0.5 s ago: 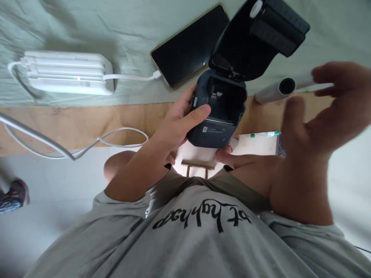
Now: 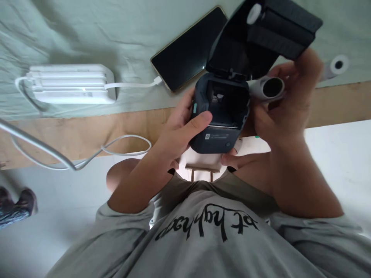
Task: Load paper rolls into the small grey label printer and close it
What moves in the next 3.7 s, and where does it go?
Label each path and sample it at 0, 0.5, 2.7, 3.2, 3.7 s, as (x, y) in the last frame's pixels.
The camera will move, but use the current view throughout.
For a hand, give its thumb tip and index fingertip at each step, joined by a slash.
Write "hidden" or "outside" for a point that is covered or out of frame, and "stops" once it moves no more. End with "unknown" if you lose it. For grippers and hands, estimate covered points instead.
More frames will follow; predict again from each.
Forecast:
left hand: (210, 107)/(211, 89) (211, 109)/(210, 87) (225, 124)/(213, 85) (224, 135)/(199, 73) (218, 123)/(213, 92)
right hand: (257, 100)/(283, 53) (251, 105)/(269, 72) unknown

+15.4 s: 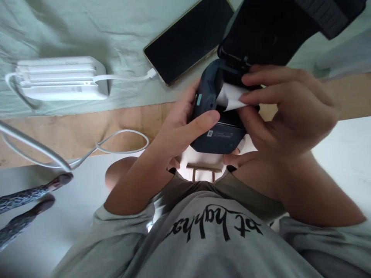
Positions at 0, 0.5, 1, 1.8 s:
small grey label printer: (221, 108) (225, 106) (230, 106) (226, 106)
thin white paper roll with wide black core: (231, 96) (228, 110) hidden hidden
left hand: (218, 108)/(217, 81) (218, 126)/(213, 78) (221, 127)/(219, 82) (190, 84)/(214, 89)

